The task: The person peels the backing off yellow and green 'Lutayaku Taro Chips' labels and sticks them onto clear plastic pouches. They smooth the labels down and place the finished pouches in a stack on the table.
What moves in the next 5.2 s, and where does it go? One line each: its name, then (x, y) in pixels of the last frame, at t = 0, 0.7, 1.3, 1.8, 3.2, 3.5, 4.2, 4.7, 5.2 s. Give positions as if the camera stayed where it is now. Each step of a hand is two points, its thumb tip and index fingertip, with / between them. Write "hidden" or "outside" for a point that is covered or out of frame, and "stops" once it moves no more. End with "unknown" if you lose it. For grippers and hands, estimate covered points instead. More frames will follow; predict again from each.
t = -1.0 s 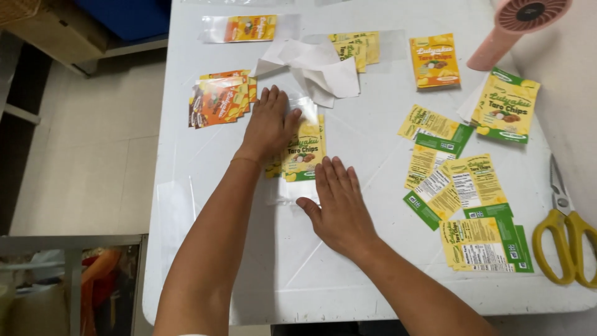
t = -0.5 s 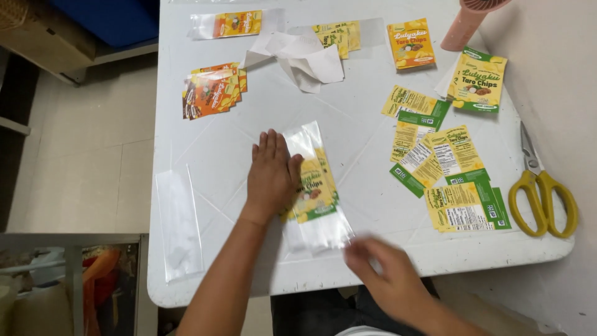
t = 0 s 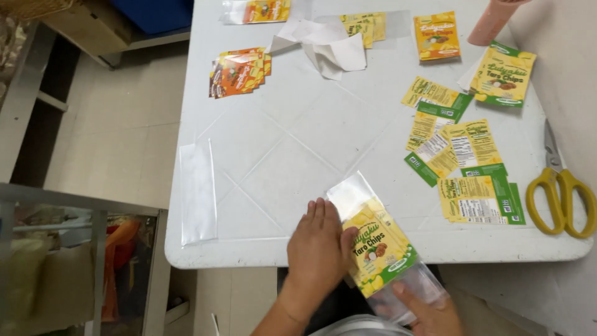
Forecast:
clear pouch with yellow-green taro chips label: (378, 247) (353, 209) (352, 204) (243, 169) (236, 166) stops
empty clear plastic pouch: (198, 191) (198, 191) (198, 191) (172, 209) (349, 177) (353, 183) (344, 179) stops
yellow-green taro chips label: (504, 77) (504, 77) (504, 77) (504, 77) (528, 73) (539, 109) (416, 193) (409, 194) (367, 227)
left hand: (352, 228)/(327, 203) (302, 195)/(289, 163) (252, 185)/(237, 166) (161, 238)/(140, 224) (351, 218)/(342, 210) (353, 227)/(337, 210) (349, 232)/(345, 214) (346, 230)/(344, 215) (354, 228)/(357, 222)
right hand: (394, 284)/(392, 271) (412, 232)/(415, 207) (380, 217)/(383, 201) (259, 185)/(260, 175) (538, 76)/(541, 86) (548, 116)/(553, 124) (432, 199)/(440, 196) (425, 201)/(434, 198) (392, 227)/(394, 211)

